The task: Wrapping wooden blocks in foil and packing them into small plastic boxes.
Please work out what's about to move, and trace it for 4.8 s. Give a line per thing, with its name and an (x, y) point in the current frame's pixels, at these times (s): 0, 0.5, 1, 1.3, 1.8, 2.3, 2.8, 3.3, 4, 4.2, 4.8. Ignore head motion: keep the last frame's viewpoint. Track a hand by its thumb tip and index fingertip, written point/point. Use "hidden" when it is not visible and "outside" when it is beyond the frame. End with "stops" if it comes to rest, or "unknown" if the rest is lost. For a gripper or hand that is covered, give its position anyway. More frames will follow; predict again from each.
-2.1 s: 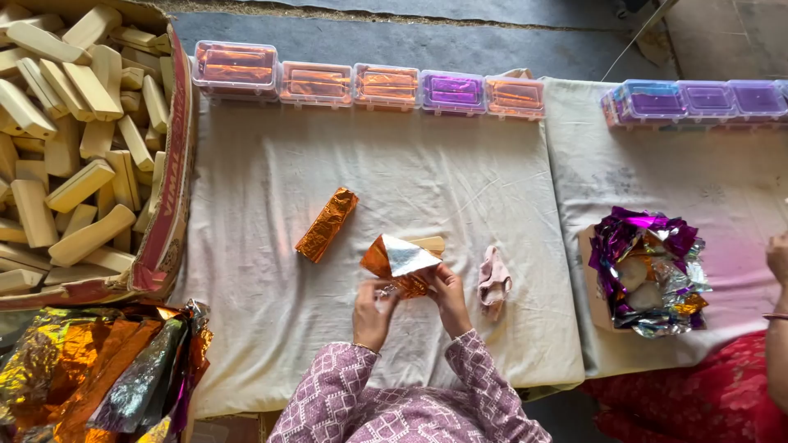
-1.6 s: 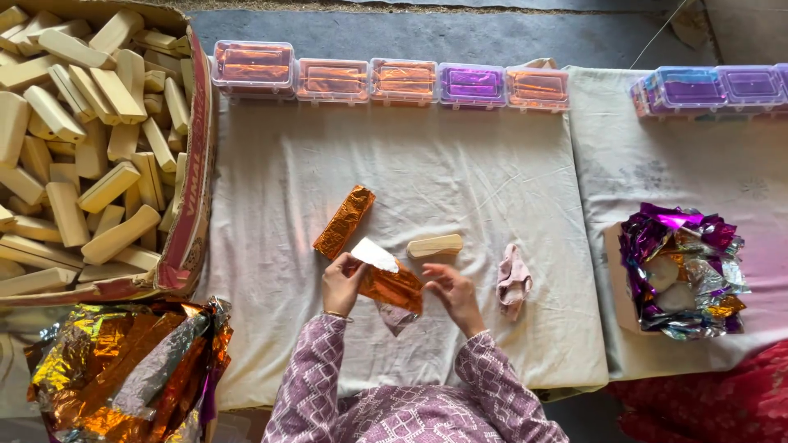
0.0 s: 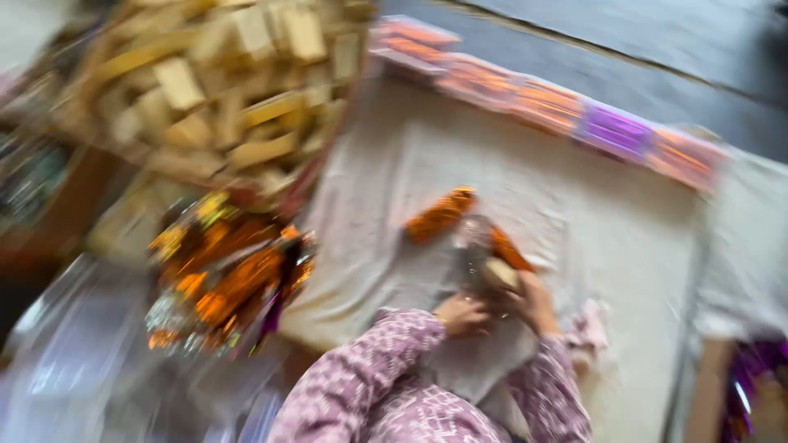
pale wooden block bundle: (500, 274) (487, 256) (481, 256) (483, 257) (483, 256) (488, 261) (488, 260) (527, 273) (520, 282) (516, 276) (519, 282)
pile of orange foil sheets: (228, 277) (175, 286) (187, 284) (191, 276) (193, 289) (207, 274) (215, 268) (278, 258) stops
single pale wooden block: hidden hidden (205, 268) (216, 254) (239, 308) hidden hidden hidden hidden hidden hidden
left hand: (488, 335)/(492, 317) (211, 245)/(184, 236) (242, 284)/(244, 299) (195, 284)/(184, 256) (242, 314)/(228, 318) (205, 282)/(206, 277) (205, 246)/(194, 243) (489, 299)/(480, 261) (497, 299)/(511, 263) (495, 272)/(496, 259) (503, 268)/(506, 254)
right hand: (503, 290)/(513, 278) (488, 265)/(500, 250) (479, 264)/(495, 249) (485, 265)/(499, 250) (487, 266)/(502, 250) (488, 268)/(504, 253) (493, 282)/(504, 267) (522, 288)/(537, 271) (511, 293)/(518, 270) stops

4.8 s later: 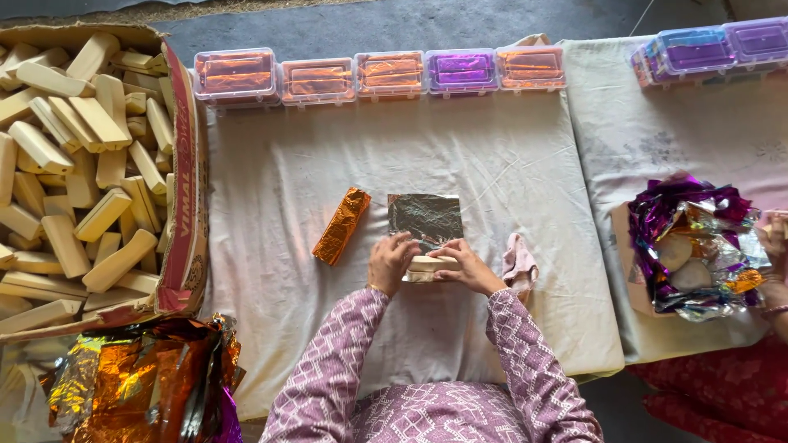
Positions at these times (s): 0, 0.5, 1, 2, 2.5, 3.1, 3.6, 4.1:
orange foil sheet: (425, 226) (425, 226) (425, 226) (425, 226) (425, 226) (421, 237) (424, 227) (420, 251)
left hand: (419, 255)/(416, 241) (412, 274)/(413, 250) (416, 277)/(415, 255) (411, 278)/(413, 253) (411, 284)/(406, 246) (408, 280)/(406, 250) (407, 278)/(406, 254) (408, 265)/(402, 255)
right hand: (436, 277)/(431, 257) (430, 276)/(431, 249) (441, 279)/(433, 251) (459, 270)/(447, 248) (441, 276)/(448, 248) (456, 260)/(455, 255) (438, 285)/(440, 253) (442, 268)/(449, 254)

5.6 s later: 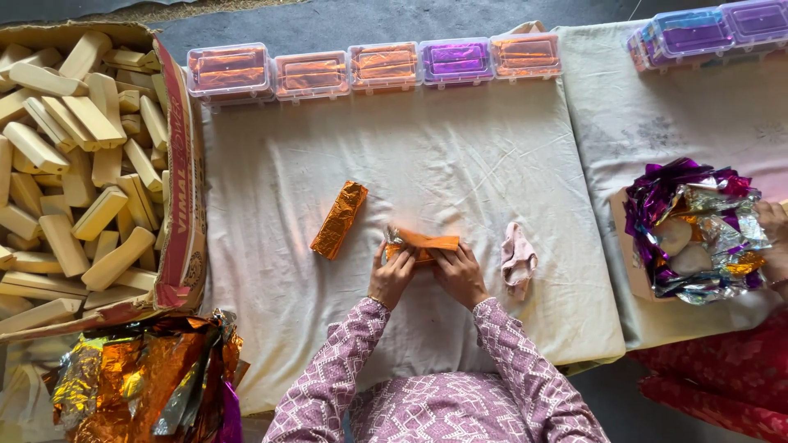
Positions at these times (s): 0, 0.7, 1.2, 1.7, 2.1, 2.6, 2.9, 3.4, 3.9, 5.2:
left hand: (409, 263)/(416, 248) (413, 259)/(416, 237) (417, 270)/(417, 240) (421, 267)/(416, 238) (408, 234)/(402, 209) (411, 241)/(407, 230) (408, 244)/(408, 239) (413, 244)/(410, 242) (411, 249)/(409, 243) (420, 251)/(422, 243)
right hand: (437, 268)/(430, 242) (437, 266)/(433, 236) (432, 265)/(429, 238) (437, 268)/(431, 237) (438, 268)/(430, 237) (436, 266)/(433, 231) (436, 266)/(434, 222) (440, 264)/(429, 209) (441, 259)/(434, 224) (439, 268)/(438, 242)

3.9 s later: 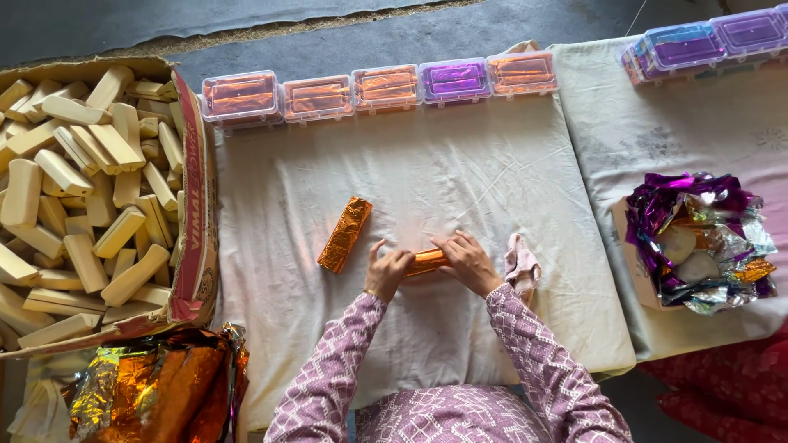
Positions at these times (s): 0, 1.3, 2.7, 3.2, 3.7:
orange foil sheet: (426, 261) (427, 264) (376, 241) (373, 238) (370, 238)
left hand: (411, 261)/(410, 255) (420, 263)/(422, 255) (377, 259)/(354, 242) (368, 257)/(352, 252) (362, 255)/(348, 249)
right hand: (440, 270)/(432, 235) (439, 278)/(437, 253) (427, 277)/(441, 243) stops

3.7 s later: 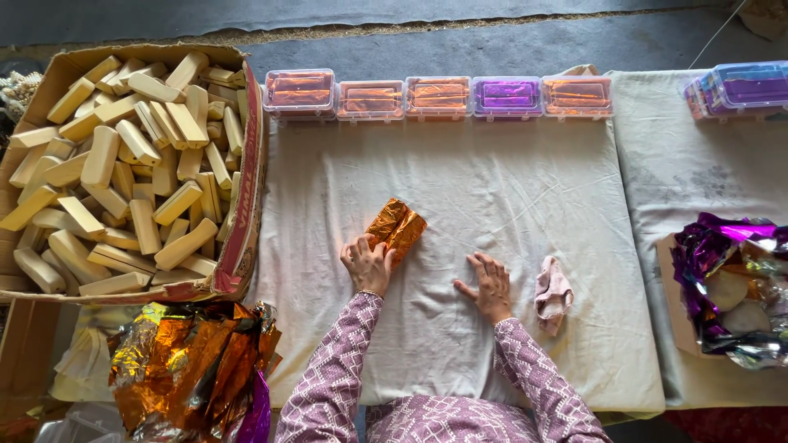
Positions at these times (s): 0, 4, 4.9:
small pink cloth: (552, 294) (559, 250) (567, 267)
right hand: (451, 288)/(469, 256) (519, 279)/(531, 266) (551, 278)/(557, 262)

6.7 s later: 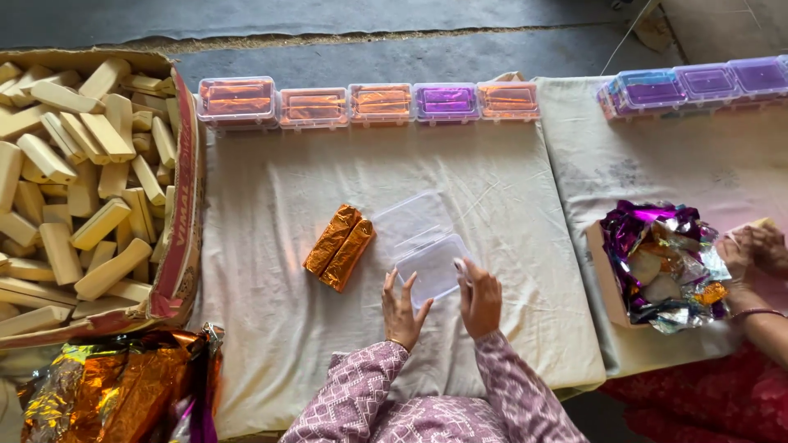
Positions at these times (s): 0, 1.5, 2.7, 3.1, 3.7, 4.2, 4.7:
small pink cloth: (462, 267) (438, 277) (404, 258) (439, 255) (444, 254) (426, 284) (441, 266)
left hand: (432, 299)/(410, 270) (414, 294)/(394, 259) (417, 297)/(396, 261) stops
right hand: (461, 280)/(463, 263) (428, 281)/(434, 277) (411, 278)/(404, 265) (442, 270)/(436, 258) (438, 268)/(438, 251) (424, 274)/(439, 275) (439, 274)/(438, 263)

